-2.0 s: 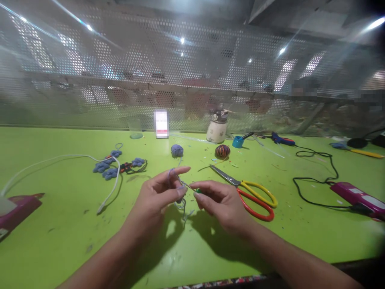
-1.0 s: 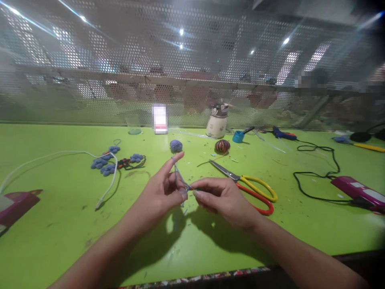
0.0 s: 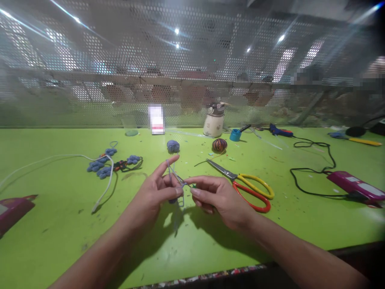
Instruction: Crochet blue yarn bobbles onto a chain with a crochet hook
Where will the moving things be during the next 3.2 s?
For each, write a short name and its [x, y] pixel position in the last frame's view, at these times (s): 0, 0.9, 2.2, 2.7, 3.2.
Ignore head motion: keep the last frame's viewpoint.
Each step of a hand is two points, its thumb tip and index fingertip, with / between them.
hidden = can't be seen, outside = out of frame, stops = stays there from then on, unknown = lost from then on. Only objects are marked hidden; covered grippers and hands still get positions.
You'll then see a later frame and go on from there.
green-handled crochet hook: [190, 185] [189, 186] [198, 183] [193, 184] [193, 183]
blue crochet bobble chain: [177, 196] [179, 198] [176, 193] [178, 198] [189, 202]
left hand: [186, 187]/[177, 157] [190, 189]/[174, 156] [183, 183]/[165, 159] [186, 187]/[177, 160] [193, 192]/[179, 156]
right hand: [189, 192]/[182, 184] [189, 193]/[181, 182] [201, 185]/[191, 183] [196, 190]/[188, 186] [186, 187]/[185, 188]

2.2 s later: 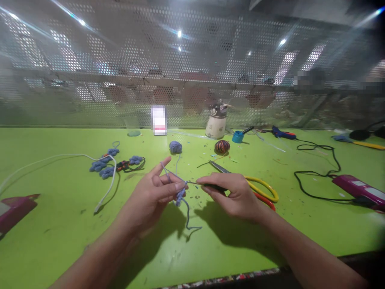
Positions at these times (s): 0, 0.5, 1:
blue crochet bobble chain: [180, 195] [182, 200] [193, 204]
left hand: [188, 184]/[168, 159] [190, 188]/[180, 161] [197, 194]/[183, 157]
right hand: [206, 187]/[195, 185] [200, 192]/[192, 187] [191, 188]/[189, 189]

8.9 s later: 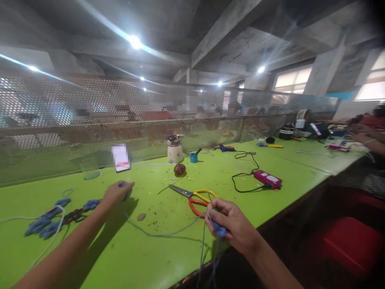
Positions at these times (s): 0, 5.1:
blue yarn ball: [125, 189] [112, 208]

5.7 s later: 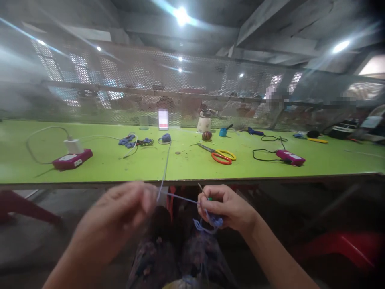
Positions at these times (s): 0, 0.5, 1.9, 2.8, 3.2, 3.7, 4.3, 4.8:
green-handled crochet hook: [208, 196] [232, 184] [212, 198] [212, 175] [217, 173] [217, 180] [204, 184] [200, 181]
blue crochet bobble chain: [214, 219] [236, 207] [219, 224] [217, 195] [221, 191] [220, 201] [207, 206] [203, 202]
left hand: [147, 182]/[145, 208] [118, 177]/[112, 178] [136, 191]/[135, 170] [134, 180]/[161, 192] [150, 185]/[154, 201] [145, 191]/[148, 202] [154, 182]/[163, 174] [163, 181]/[170, 173]
right hand: [202, 201]/[205, 205] [227, 189]/[228, 193] [208, 206]/[212, 210] [207, 180]/[209, 185] [214, 178]/[215, 182] [210, 186]/[212, 190] [200, 187]/[201, 190] [195, 186]/[197, 188]

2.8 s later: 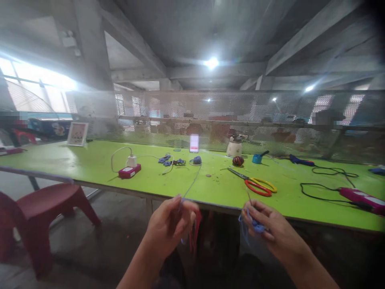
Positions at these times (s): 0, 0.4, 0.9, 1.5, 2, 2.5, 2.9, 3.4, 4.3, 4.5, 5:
green-handled crochet hook: [251, 203] [257, 202] [258, 210] [242, 211] [237, 208] [237, 205] [234, 205] [233, 198] [231, 193] [229, 192] [223, 203]
blue crochet bobble chain: [257, 227] [262, 224] [263, 235] [246, 237] [242, 232] [241, 230] [239, 230] [237, 220] [227, 208] [229, 209] [219, 215]
left hand: [181, 194]/[201, 210] [191, 201]/[193, 218] [185, 207]/[186, 218] [194, 199]/[201, 193] [202, 200]/[207, 194] [211, 210]/[207, 195] [210, 204]/[207, 187] [213, 201]/[211, 194] [199, 185]/[204, 182] [210, 195]/[206, 180] [209, 202]/[211, 193]
right hand: [246, 208]/[247, 215] [253, 206]/[254, 212] [250, 214]/[252, 221] [238, 214]/[238, 219] [233, 211]/[234, 215] [231, 208]/[232, 212] [230, 208]/[231, 213] [228, 201]/[230, 205] [224, 193]/[227, 198] [224, 194]/[224, 199] [221, 207]/[216, 209]

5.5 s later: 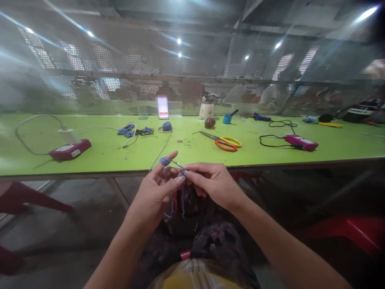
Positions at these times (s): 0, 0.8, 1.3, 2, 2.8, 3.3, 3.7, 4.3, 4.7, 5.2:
green-handled crochet hook: [183, 169] [187, 171] [188, 172] [188, 178] [189, 179] [188, 180] [188, 188] [190, 187] [192, 187] [193, 195]
blue crochet bobble chain: [181, 177] [179, 180] [181, 179] [181, 189] [182, 189] [180, 191] [177, 205] [178, 199] [177, 203] [171, 205]
left hand: [186, 178]/[176, 154] [189, 182]/[175, 150] [186, 179]/[178, 155] [184, 184]/[180, 162] [176, 171]/[182, 164] [183, 182]/[179, 164] [183, 188]/[183, 162] [184, 186]/[176, 163] [183, 188]/[177, 163] [178, 189]/[177, 169]
right hand: [185, 175]/[177, 174] [190, 177]/[182, 170] [192, 180]/[183, 173] [191, 183]/[183, 179] [191, 184]/[186, 183] [190, 185]/[184, 184] [188, 191]/[186, 192] [189, 191]/[186, 191] [197, 192]/[188, 192] [199, 198]/[192, 199]

